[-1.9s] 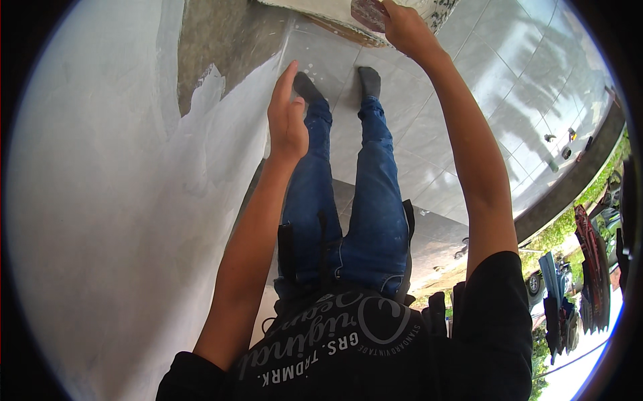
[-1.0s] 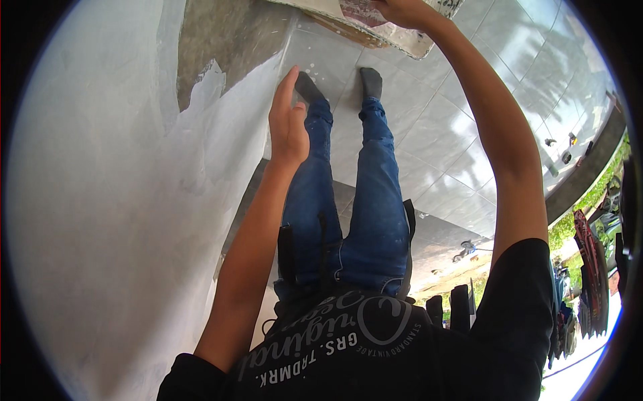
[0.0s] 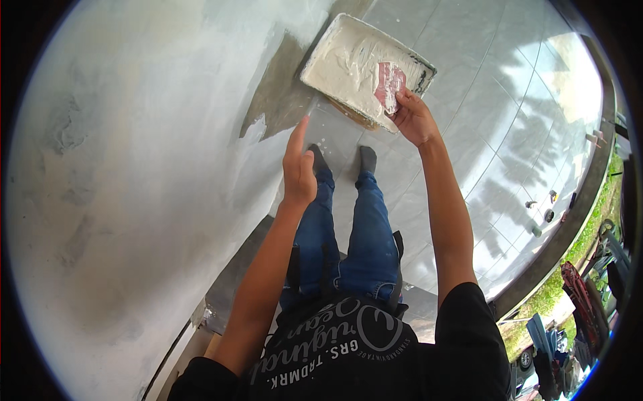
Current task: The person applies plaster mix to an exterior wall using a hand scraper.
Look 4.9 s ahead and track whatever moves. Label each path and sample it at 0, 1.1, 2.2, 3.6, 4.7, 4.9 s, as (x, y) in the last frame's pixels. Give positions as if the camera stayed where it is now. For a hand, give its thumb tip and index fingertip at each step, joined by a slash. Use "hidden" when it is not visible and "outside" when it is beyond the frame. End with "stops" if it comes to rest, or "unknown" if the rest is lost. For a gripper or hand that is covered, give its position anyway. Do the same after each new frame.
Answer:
red plastic hand scraper: (391, 86) (72, 358) hidden hidden hidden hidden
right hand: (395, 90)/(382, 82) (106, 388)/(60, 344) unknown

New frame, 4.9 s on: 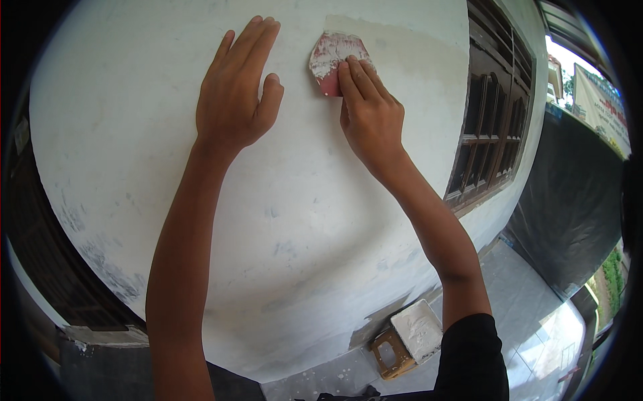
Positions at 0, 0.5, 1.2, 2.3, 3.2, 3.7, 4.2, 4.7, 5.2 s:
red plastic hand scraper: (339, 63) (349, 42) (360, 44) (336, 66) (329, 91) (345, 61) (352, 44) (349, 58) (343, 104)
left hand: (264, 75)/(275, 26) (259, 74)/(276, 22) (262, 49)/(273, 4) unknown
right hand: (351, 93)/(344, 64) (365, 78)/(355, 49) (372, 72)/(362, 49) (346, 93)/(339, 70) (345, 110)/(335, 85) (352, 84)/(344, 68) (359, 67)/(353, 51) (357, 85)/(349, 65) (357, 120)/(346, 99)

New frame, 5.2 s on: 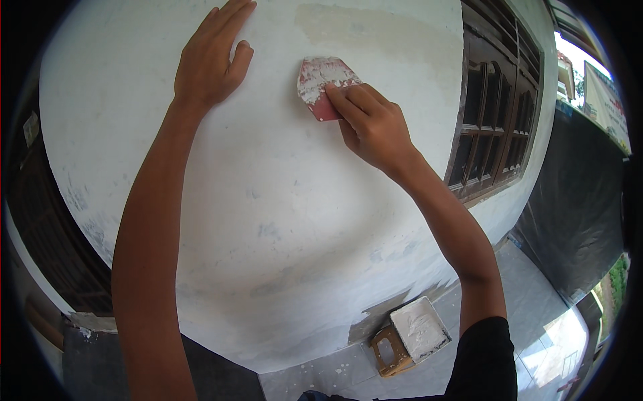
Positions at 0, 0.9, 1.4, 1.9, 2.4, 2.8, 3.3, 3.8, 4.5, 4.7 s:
red plastic hand scraper: (327, 87) (315, 53) (304, 100) (310, 76) (321, 42) (326, 50) (321, 71) (320, 54) (316, 63) (315, 63)
right hand: (343, 102)/(328, 81) (327, 82)/(316, 58) (322, 118)/(309, 94) (319, 103)/(309, 78) (330, 66)/(318, 44) (337, 79)/(325, 55) (333, 94)/(319, 70) (331, 79)/(319, 57) (324, 90)/(313, 66) (330, 87)/(317, 63)

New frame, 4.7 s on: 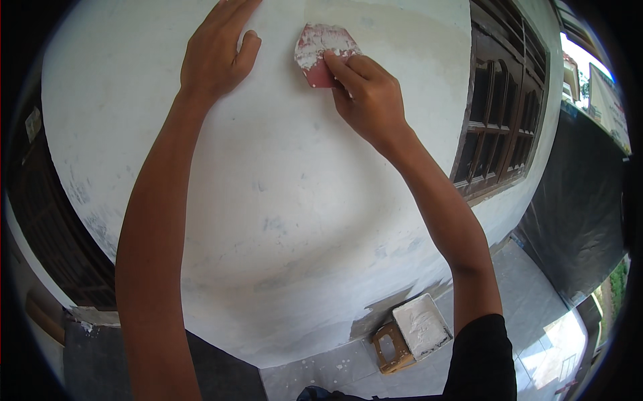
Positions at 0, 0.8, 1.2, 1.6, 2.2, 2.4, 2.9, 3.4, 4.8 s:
red plastic hand scraper: (325, 55) (342, 24) (322, 81) (324, 45) (340, 27) (335, 61) (339, 35) (358, 25) (342, 33)
right hand: (339, 79)/(327, 55) (352, 53)/(342, 32) (338, 100)/(323, 75) (336, 70)/(324, 51) (352, 52)/(340, 32) (347, 81)/(334, 59) (351, 60)/(339, 40) (367, 50)/(359, 30) (354, 57)/(341, 37)

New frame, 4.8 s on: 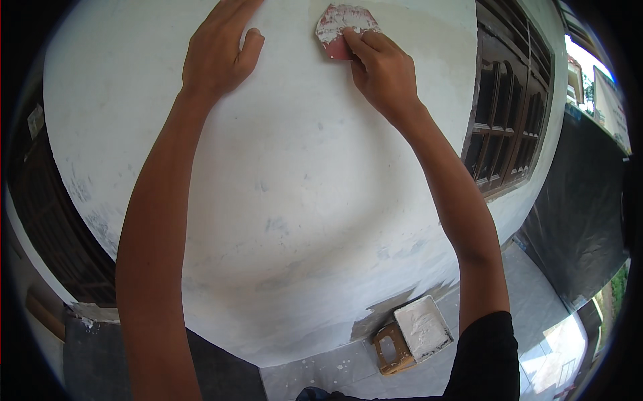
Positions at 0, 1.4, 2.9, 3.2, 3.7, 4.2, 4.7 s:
red plastic hand scraper: (346, 31) (337, 63) (340, 51) (335, 50) (329, 33) (336, 38) (331, 68)
right hand: (358, 56)/(345, 35) (347, 88)/(335, 63) (353, 77)/(339, 53) (347, 75)/(335, 52) (343, 57)/(329, 34) (348, 66)/(335, 41) (343, 91)/(328, 66)

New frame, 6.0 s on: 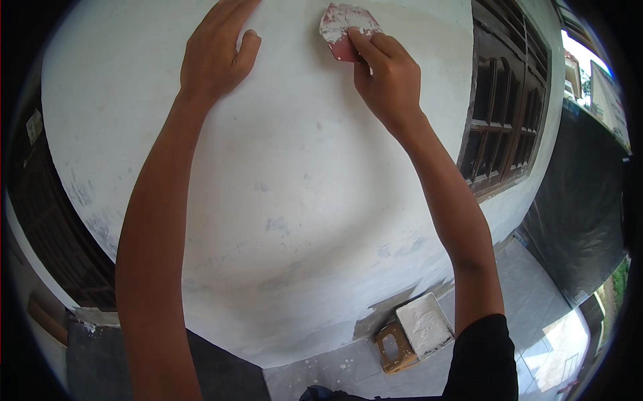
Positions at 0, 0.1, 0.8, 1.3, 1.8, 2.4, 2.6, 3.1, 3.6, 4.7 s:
red plastic hand scraper: (349, 31) (353, 23) (338, 42) (389, 22) (334, 23) (353, 20) (359, 17) (322, 30) (356, 17) (327, 65)
right hand: (360, 54)/(348, 31) (366, 45)/(353, 25) (352, 67)/(340, 46) (387, 38)/(384, 40) (346, 45)/(339, 31) (357, 49)/(352, 27) (363, 40)/(363, 33) (331, 58)/(328, 52) (358, 47)/(359, 36) (346, 91)/(338, 71)

